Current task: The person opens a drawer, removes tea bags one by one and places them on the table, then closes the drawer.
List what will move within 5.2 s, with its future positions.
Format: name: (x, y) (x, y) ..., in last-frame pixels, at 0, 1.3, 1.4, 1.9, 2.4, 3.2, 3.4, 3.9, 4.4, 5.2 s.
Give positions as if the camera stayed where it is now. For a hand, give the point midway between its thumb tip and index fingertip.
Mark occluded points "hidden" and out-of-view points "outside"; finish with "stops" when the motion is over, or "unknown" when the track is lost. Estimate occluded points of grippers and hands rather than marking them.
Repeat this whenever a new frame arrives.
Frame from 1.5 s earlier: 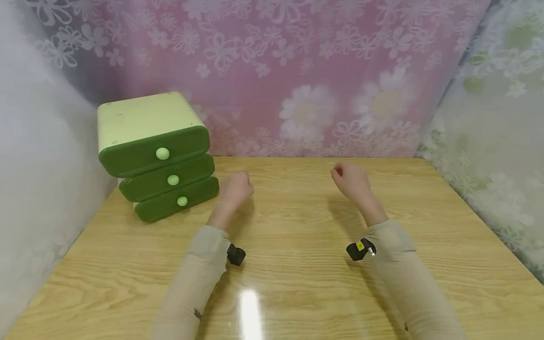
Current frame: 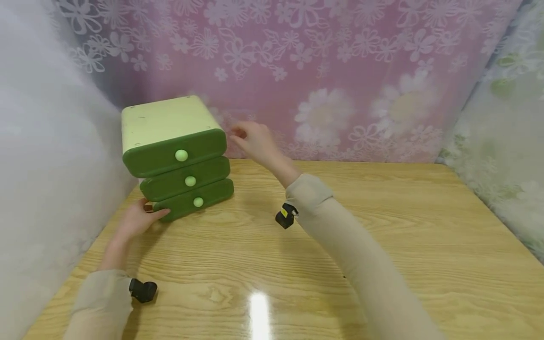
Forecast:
green three-drawer cabinet: (178, 158) (180, 159) (180, 160) (186, 161) (196, 161) (211, 161) (215, 161) (229, 161) (239, 160) (252, 162)
green drawer with round knob: (178, 154) (179, 156) (180, 157) (185, 158) (195, 159) (211, 159) (216, 159) (229, 159) (240, 160) (253, 162)
left hand: (168, 202) (171, 206) (172, 206) (176, 208) (185, 208) (198, 208) (202, 208) (213, 207) (222, 206) (231, 205)
right hand: (235, 135) (221, 132) (222, 132) (227, 134) (238, 136) (254, 138) (259, 140) (274, 141) (285, 142) (299, 146)

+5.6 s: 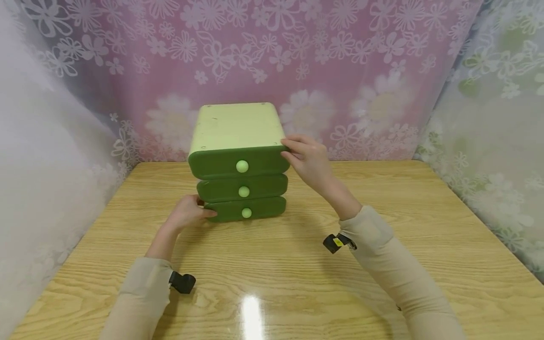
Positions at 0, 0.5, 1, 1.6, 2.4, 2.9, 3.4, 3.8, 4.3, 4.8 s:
green three-drawer cabinet: (240, 163) (249, 164) (254, 166) (261, 167) (273, 168) (284, 170) stops
green drawer with round knob: (241, 164) (249, 165) (254, 166) (261, 167) (271, 169) (282, 171) (288, 173) stops
left hand: (220, 209) (226, 210) (231, 210) (236, 210) (244, 211) (252, 214) (257, 213) (259, 208) stops
right hand: (286, 148) (295, 150) (302, 151) (310, 153) (321, 158) (333, 160) (341, 161) (313, 179) (288, 178) (290, 177)

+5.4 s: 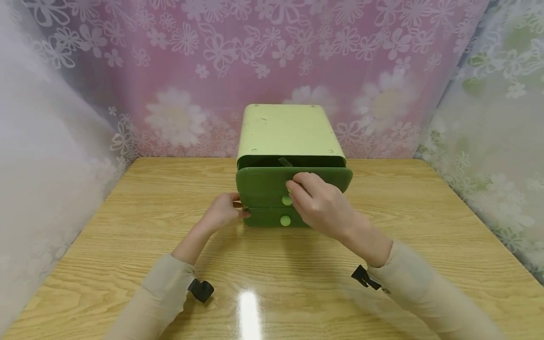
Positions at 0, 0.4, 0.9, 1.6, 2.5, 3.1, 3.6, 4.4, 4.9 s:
green drawer with round knob: (293, 179) (295, 185) (296, 194) (298, 205) (296, 209) stops
black tea bag packet: (280, 163) (280, 163) (280, 163) (280, 163) (280, 163) (280, 163) (280, 163) (274, 210) (280, 212)
right hand: (295, 187) (299, 193) (295, 210) (301, 236) (300, 259) (326, 211) (293, 185) (277, 202) (286, 203)

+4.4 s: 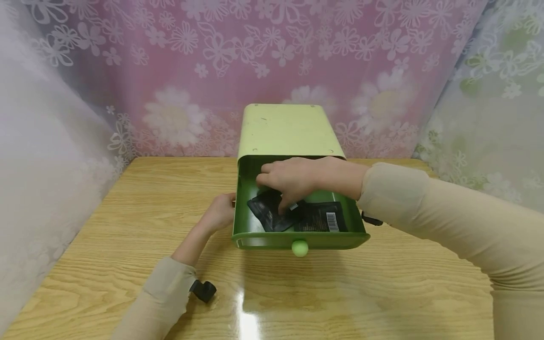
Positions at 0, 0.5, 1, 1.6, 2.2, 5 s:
black tea bag packet: (275, 210) (282, 211) (289, 208) (310, 180) (390, 138) hidden
right hand: (277, 201) (287, 203) (298, 197) (322, 176) (397, 131) unknown

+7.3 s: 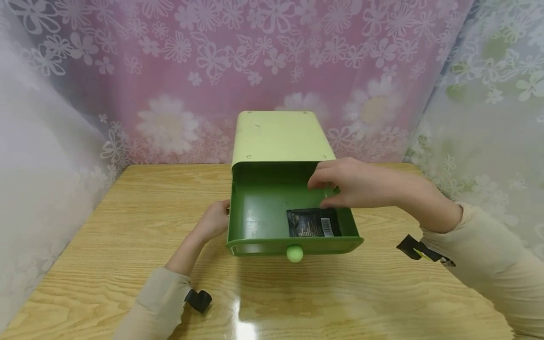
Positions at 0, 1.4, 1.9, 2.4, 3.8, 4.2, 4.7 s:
black and red tea bag packet: (314, 223) (318, 218) (332, 192) (389, 174) (365, 181) (356, 181) (355, 182)
right hand: (322, 200) (325, 209) (356, 184) (412, 167) (370, 178) (358, 186) (356, 192)

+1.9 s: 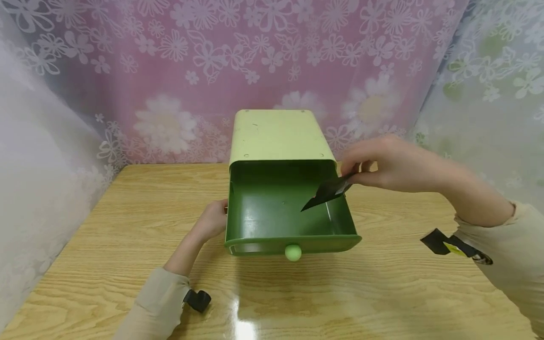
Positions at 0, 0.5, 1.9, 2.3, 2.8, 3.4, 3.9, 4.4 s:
black and red tea bag packet: (330, 191) (386, 173) (363, 179) (354, 180) (353, 181) (355, 184) (356, 185) (362, 184)
right hand: (354, 183) (409, 165) (368, 177) (356, 184) (354, 191) (359, 197) (365, 189) (373, 183)

